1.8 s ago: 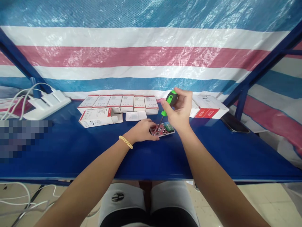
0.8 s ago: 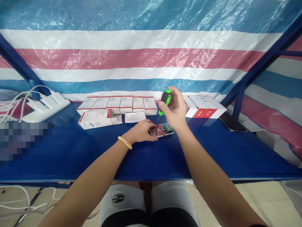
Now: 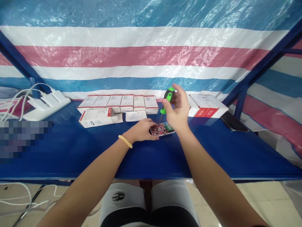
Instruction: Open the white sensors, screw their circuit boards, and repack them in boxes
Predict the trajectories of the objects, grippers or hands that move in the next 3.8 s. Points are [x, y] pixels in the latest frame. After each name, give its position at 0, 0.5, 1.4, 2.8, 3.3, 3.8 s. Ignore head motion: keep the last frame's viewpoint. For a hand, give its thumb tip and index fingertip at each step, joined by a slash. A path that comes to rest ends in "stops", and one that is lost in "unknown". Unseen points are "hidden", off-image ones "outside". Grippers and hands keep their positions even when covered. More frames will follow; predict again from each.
right hand: [163, 102]/[171, 82] [164, 101]/[174, 82] [161, 103]/[173, 85] [163, 100]/[176, 80] [164, 100]/[179, 79] [163, 101]/[178, 79]

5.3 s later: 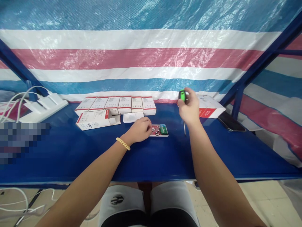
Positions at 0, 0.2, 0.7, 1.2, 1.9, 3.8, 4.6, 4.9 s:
green and black screwdriver: [183, 106] [176, 118] [178, 124] [176, 106] [168, 109] hidden [169, 104] [183, 105]
left hand: [150, 128]/[150, 132] [150, 128]/[150, 131] [153, 138]/[153, 127] [153, 140]/[154, 132] [152, 141]/[153, 132] [153, 141]/[153, 132] [155, 130]/[151, 131] [146, 122]/[146, 124]
right hand: [175, 99]/[180, 86] [171, 115]/[168, 106] [171, 118]/[168, 112] [186, 95]/[200, 81] [171, 100]/[185, 86] unknown

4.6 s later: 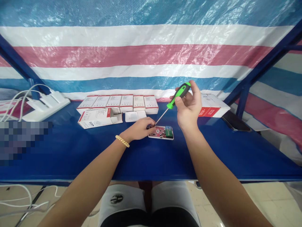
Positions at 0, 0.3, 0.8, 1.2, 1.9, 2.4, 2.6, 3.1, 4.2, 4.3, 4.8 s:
green and black screwdriver: [172, 103] [187, 103] [180, 118] [185, 123] [189, 124] stops
red circuit board with green battery pack: [160, 132] [160, 132] [160, 132] [160, 132] [160, 132] [158, 131] [158, 131] [158, 130] [160, 123] stops
left hand: [158, 129]/[153, 130] [148, 121]/[148, 123] [142, 124]/[145, 125] [135, 125]/[140, 122] [133, 119]/[135, 118] [142, 124]/[145, 118] [154, 138]/[157, 120] [154, 140]/[156, 126] [157, 127]/[156, 127] [157, 127]/[156, 128] [154, 144]/[157, 118]
right hand: [172, 97]/[188, 75] [177, 94]/[191, 74] [176, 117]/[171, 108] [178, 119]/[172, 112] [154, 124]/[151, 116] [158, 142]/[154, 126] [160, 142]/[156, 124] [167, 134]/[166, 123] [164, 127]/[163, 113] stops

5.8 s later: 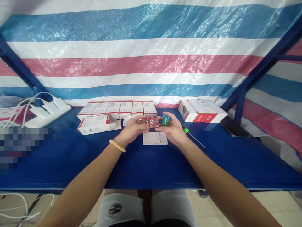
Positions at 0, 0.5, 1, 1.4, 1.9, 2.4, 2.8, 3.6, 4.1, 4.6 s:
red circuit board with green battery pack: [154, 121] [156, 126] [158, 125] [158, 124] [157, 124] [153, 122] [153, 124] [161, 123] [161, 125] [162, 126]
left hand: [150, 127]/[148, 117] [150, 128]/[148, 131] [150, 128]/[155, 123] [152, 135]/[160, 125] [153, 128]/[154, 126] [147, 119]/[145, 117] [149, 120]/[147, 118] [152, 138]/[149, 135] [148, 132]/[149, 132] [133, 119]/[135, 118]
right hand: [158, 129]/[164, 114] [164, 120]/[164, 115] [163, 126]/[167, 112] [163, 124]/[169, 111] [164, 122]/[168, 113] [162, 130]/[163, 115] [156, 133]/[156, 119] [161, 128]/[162, 119] [161, 131]/[162, 120] [165, 131]/[164, 119]

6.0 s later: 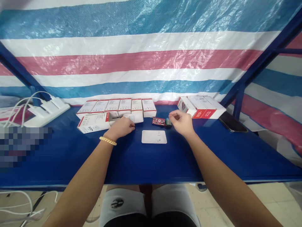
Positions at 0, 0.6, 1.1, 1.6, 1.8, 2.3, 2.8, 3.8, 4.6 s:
red circuit board with green battery pack: [161, 122] [160, 121] [160, 121] [158, 121] [157, 121] [155, 121] [160, 122] [160, 121] [160, 132]
white sensor base plate: [154, 137] [154, 137] [154, 134] [155, 129] [156, 128] [152, 131] [156, 136] [156, 137] [154, 134]
left hand: [132, 127]/[134, 130] [140, 128]/[141, 125] [149, 139]/[153, 123] [148, 119]/[145, 129] [147, 117]/[144, 128] [153, 125]/[149, 130] [151, 146]/[152, 129] [148, 145]/[149, 124] [150, 142]/[147, 117]
right hand: [170, 115]/[169, 116] [160, 124]/[158, 118] [159, 123]/[158, 118] [154, 127]/[156, 131] [157, 120]/[155, 128] [154, 131]/[155, 134] [160, 126]/[159, 116] [159, 125]/[158, 119] [163, 137]/[157, 132]

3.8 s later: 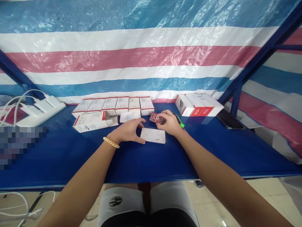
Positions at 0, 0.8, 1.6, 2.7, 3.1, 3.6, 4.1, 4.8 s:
red circuit board with green battery pack: [158, 119] [157, 130] [153, 131] [152, 133] [153, 133] [153, 133] [153, 134] [152, 130]
left hand: [145, 143]/[146, 122] [147, 140]/[144, 116] [150, 142]/[149, 124] [150, 139]/[151, 131] [153, 139]/[154, 131] [152, 134]/[153, 131] [151, 133]/[154, 132] [148, 130]/[150, 124]
right hand: [157, 123]/[155, 117] [160, 135]/[154, 130] [154, 140]/[150, 130] [161, 133]/[149, 124] [159, 131]/[150, 125] [162, 138]/[156, 130] [161, 136]/[155, 134] [158, 125]/[156, 124]

